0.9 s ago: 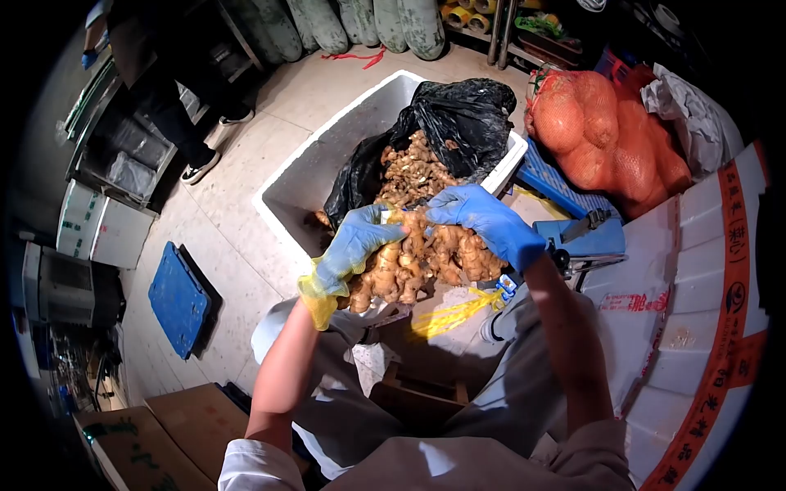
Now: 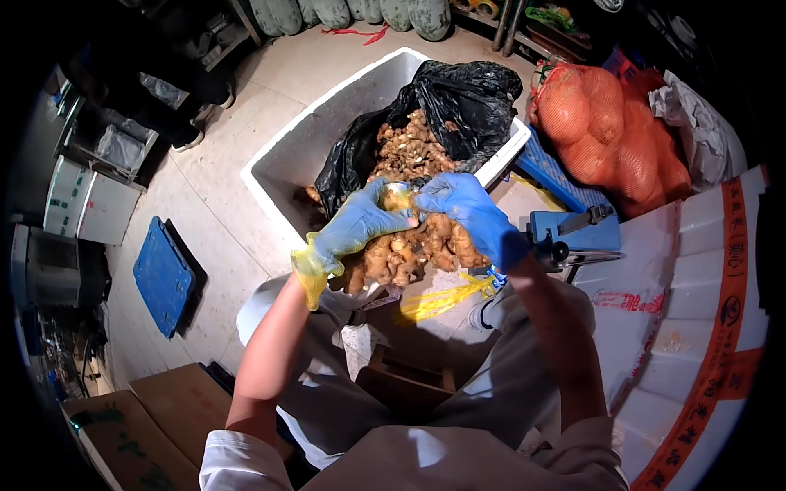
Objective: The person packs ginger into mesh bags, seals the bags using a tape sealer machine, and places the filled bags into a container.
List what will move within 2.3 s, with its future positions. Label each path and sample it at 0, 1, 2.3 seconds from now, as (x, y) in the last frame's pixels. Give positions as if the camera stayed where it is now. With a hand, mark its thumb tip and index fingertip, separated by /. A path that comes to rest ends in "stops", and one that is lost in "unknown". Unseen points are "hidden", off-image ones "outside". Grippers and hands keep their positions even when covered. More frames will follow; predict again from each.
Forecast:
large ginger root cluster: (411, 247) (412, 262) (487, 163)
left hand: (413, 225)/(412, 193) (412, 229)/(408, 218) (366, 162)/(363, 161)
right hand: (416, 207)/(422, 202) (416, 211)/(423, 214) (541, 141)/(532, 134)

